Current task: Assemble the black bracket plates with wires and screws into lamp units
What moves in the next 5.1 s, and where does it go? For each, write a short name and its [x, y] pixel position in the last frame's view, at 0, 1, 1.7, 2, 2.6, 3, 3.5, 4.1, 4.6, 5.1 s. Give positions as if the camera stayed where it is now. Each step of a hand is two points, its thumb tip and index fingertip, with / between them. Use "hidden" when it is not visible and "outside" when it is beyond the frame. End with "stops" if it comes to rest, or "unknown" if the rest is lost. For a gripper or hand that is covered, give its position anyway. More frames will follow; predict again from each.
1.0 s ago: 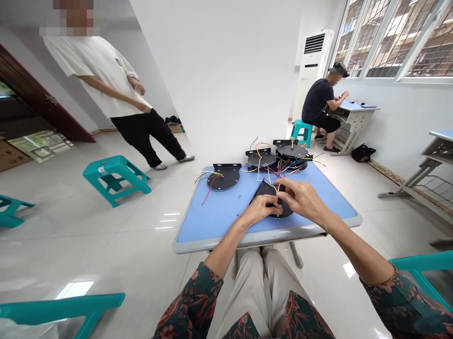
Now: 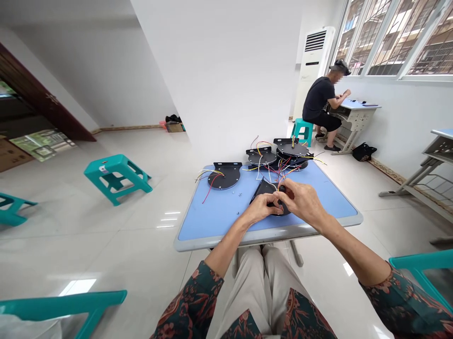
black-handled screwdriver: [285, 192] [285, 189] [291, 186] [300, 180] [309, 180] [316, 182] [311, 185] stops
left hand: [283, 213]/[279, 212] [282, 212]/[281, 214] [284, 207]/[284, 204] [243, 188]/[244, 188] [241, 192]/[240, 195] [252, 184]/[251, 184] [290, 192]/[295, 179] [288, 194]/[294, 180] stops
right hand: [277, 191]/[279, 191] [281, 191]/[284, 191] [291, 179]/[294, 186] [303, 170]/[305, 180] [313, 171]/[314, 182] [322, 174]/[319, 182] [320, 182]/[316, 181] [313, 186]/[312, 183] [302, 187]/[294, 187] [303, 187]/[294, 188]

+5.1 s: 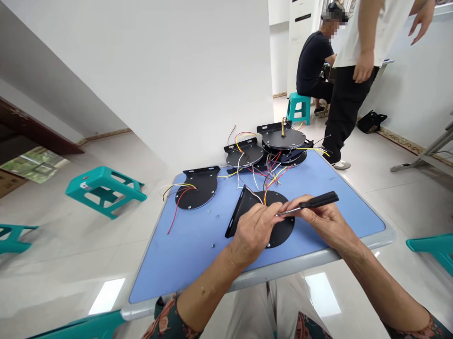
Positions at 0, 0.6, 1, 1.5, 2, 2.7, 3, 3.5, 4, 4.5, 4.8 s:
black bracket plate with wires: [262, 216] [262, 216] [262, 216] [262, 216] [264, 216] [265, 221] [266, 225] [264, 225] [262, 223] [261, 220] [255, 216]
black-handled screwdriver: [309, 203] [308, 201] [311, 198] [326, 168] [305, 175] [304, 176] [304, 176] [310, 175] stops
small silver screw: [279, 213] [280, 213] [281, 210] [291, 181] [278, 189] [280, 190] [280, 191] [285, 187] [286, 186] [286, 188] [286, 191]
left hand: [281, 215]/[284, 203] [284, 214]/[285, 204] [282, 214]/[285, 201] [232, 192]/[224, 183] [245, 206]/[246, 203] [246, 214]/[248, 211] [245, 215]/[247, 202] [245, 210]/[246, 191] [306, 264]/[293, 219] [290, 252]/[290, 223] [268, 251]/[282, 228]
right hand: [301, 210]/[288, 209] [302, 208]/[288, 205] [306, 203]/[294, 202] [317, 171]/[305, 173] [299, 177]/[293, 180] [299, 178]/[293, 181] [300, 178]/[293, 182] [306, 177]/[297, 181] stops

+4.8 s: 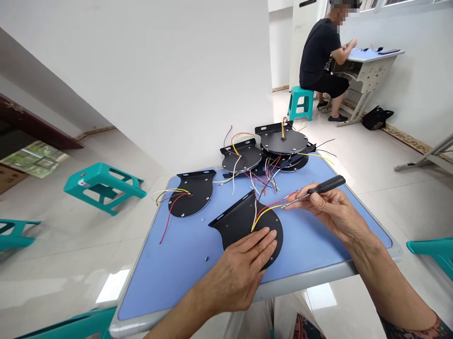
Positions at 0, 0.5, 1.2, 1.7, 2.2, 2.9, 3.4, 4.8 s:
black bracket plate with wires: [251, 231] [250, 230] [249, 231] [248, 237] [251, 249] [247, 245] [245, 241] [244, 236]
black-handled screwdriver: [316, 191] [313, 192] [317, 192] [324, 192] [324, 192] [325, 191] [325, 190] [328, 184]
small silver screw: [285, 207] [283, 208] [285, 209] [292, 207] [294, 205] [297, 201] [296, 201] [301, 194]
left hand: [264, 269]/[280, 245] [281, 274]/[278, 244] [278, 255]/[279, 233] [260, 259]/[267, 242] [256, 183]/[263, 197] [236, 201]/[225, 186] [227, 205]/[214, 191] unknown
right hand: [310, 195]/[298, 196] [310, 196]/[297, 196] [312, 196]/[299, 197] [324, 193]/[309, 193] [325, 192]/[309, 192] [324, 192]/[309, 192] [324, 189]/[311, 190] [330, 185]/[318, 187]

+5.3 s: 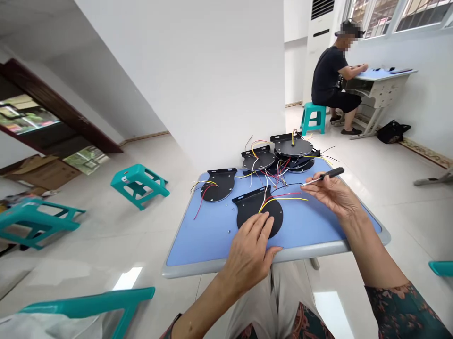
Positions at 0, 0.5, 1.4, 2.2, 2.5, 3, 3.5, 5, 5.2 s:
black-handled screwdriver: [323, 178] [323, 179] [321, 181] [338, 185] [334, 186] [329, 185] [331, 184] [294, 199] [294, 200]
small silver screw: [302, 186] [302, 188] [301, 194] [327, 206] [323, 208] [317, 208] [317, 207] [277, 214] [277, 215]
left hand: [278, 243]/[275, 219] [279, 233]/[278, 214] [277, 234]/[280, 217] [265, 239]/[281, 222] [259, 240]/[279, 224] [268, 238]/[279, 227] stops
right hand: [324, 177]/[315, 178] [323, 179]/[314, 181] [322, 182]/[312, 185] [341, 184]/[334, 196] [337, 185]/[334, 198] [337, 188]/[330, 195] [333, 187]/[327, 195] [287, 205]/[284, 211] [285, 206]/[283, 213]

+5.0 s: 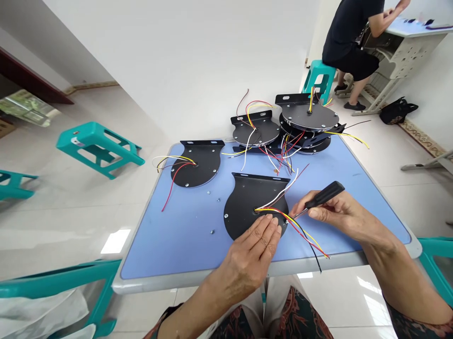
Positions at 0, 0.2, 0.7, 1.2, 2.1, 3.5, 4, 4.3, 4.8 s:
black-handled screwdriver: [316, 202] [315, 203] [314, 207] [312, 209] [294, 203] [297, 206] [295, 211] [294, 209] [295, 205]
left hand: [270, 249]/[283, 232] [269, 248]/[283, 232] [269, 248]/[282, 232] [270, 248]/[283, 232] [276, 227]/[288, 216] [286, 219]/[289, 220] [288, 216]/[290, 216] stops
right hand: [306, 212]/[296, 216] [303, 214]/[294, 218] [300, 218]/[293, 220] [298, 220]/[289, 219] [286, 218]/[284, 217] [293, 206]/[284, 199] [292, 207]/[282, 198] [281, 201]/[295, 201] [287, 201]/[297, 197]

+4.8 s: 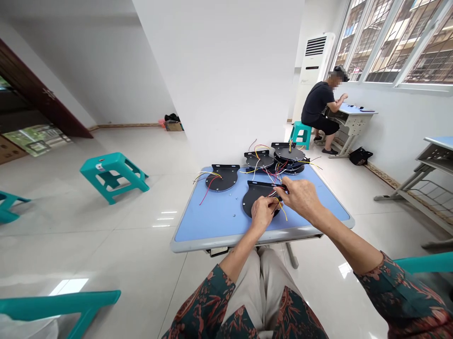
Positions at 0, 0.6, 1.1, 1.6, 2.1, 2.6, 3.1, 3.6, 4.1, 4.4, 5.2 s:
black bracket plate with wires: [262, 200] [261, 199] [261, 199] [262, 200] [261, 199] [261, 200] [261, 200] [262, 200] [261, 200] [261, 200] [271, 197]
black-handled screwdriver: [282, 191] [280, 189] [280, 190] [282, 190] [281, 191] [281, 192] [279, 190] [282, 191] [283, 189] [292, 186] [305, 177]
left hand: [278, 204]/[280, 204] [278, 205]/[279, 209] [279, 206]/[281, 196] [279, 207]/[279, 199] [278, 208]/[282, 199] [278, 207]/[281, 199] [278, 207]/[281, 200] [278, 208]/[280, 191] [273, 209]/[279, 196] [269, 216]/[276, 206] [271, 215]/[274, 210]
right hand: [278, 187]/[283, 188] [276, 187]/[283, 188] [277, 190]/[283, 191] [276, 189]/[280, 192] [276, 188]/[278, 189] [278, 190]/[277, 190] [277, 191]/[275, 192] [279, 188]/[279, 189] [278, 187]/[280, 189] [296, 177]/[297, 180] [310, 167]/[308, 172]

